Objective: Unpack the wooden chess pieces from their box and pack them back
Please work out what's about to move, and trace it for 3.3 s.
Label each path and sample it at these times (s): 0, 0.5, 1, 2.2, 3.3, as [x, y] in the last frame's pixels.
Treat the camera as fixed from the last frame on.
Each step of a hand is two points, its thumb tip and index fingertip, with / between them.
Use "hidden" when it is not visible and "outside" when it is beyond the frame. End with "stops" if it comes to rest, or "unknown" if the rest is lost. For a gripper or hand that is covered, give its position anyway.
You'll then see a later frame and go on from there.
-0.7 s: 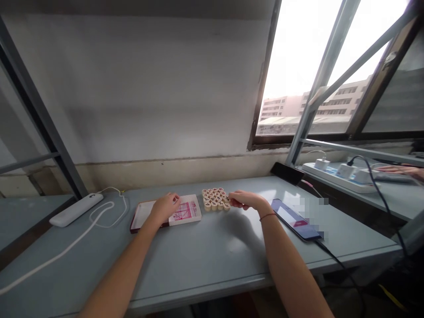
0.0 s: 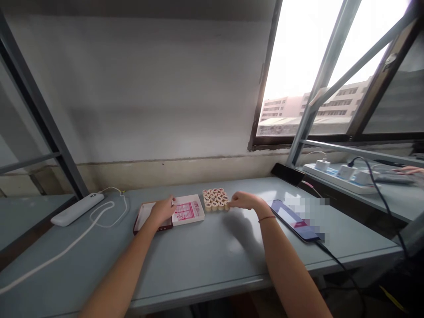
folded red-and-white chessboard sheet: [185, 211] [186, 212] [218, 216] [227, 222] [227, 222]
left hand: [173, 206]/[175, 201] [175, 208]/[177, 208] [174, 207]/[176, 209] [188, 240]/[187, 243] [192, 235]/[187, 239]
right hand: [227, 206]/[234, 208] [193, 207]/[190, 205] [223, 211]/[225, 206] [195, 237]/[197, 241] [200, 228]/[203, 235]

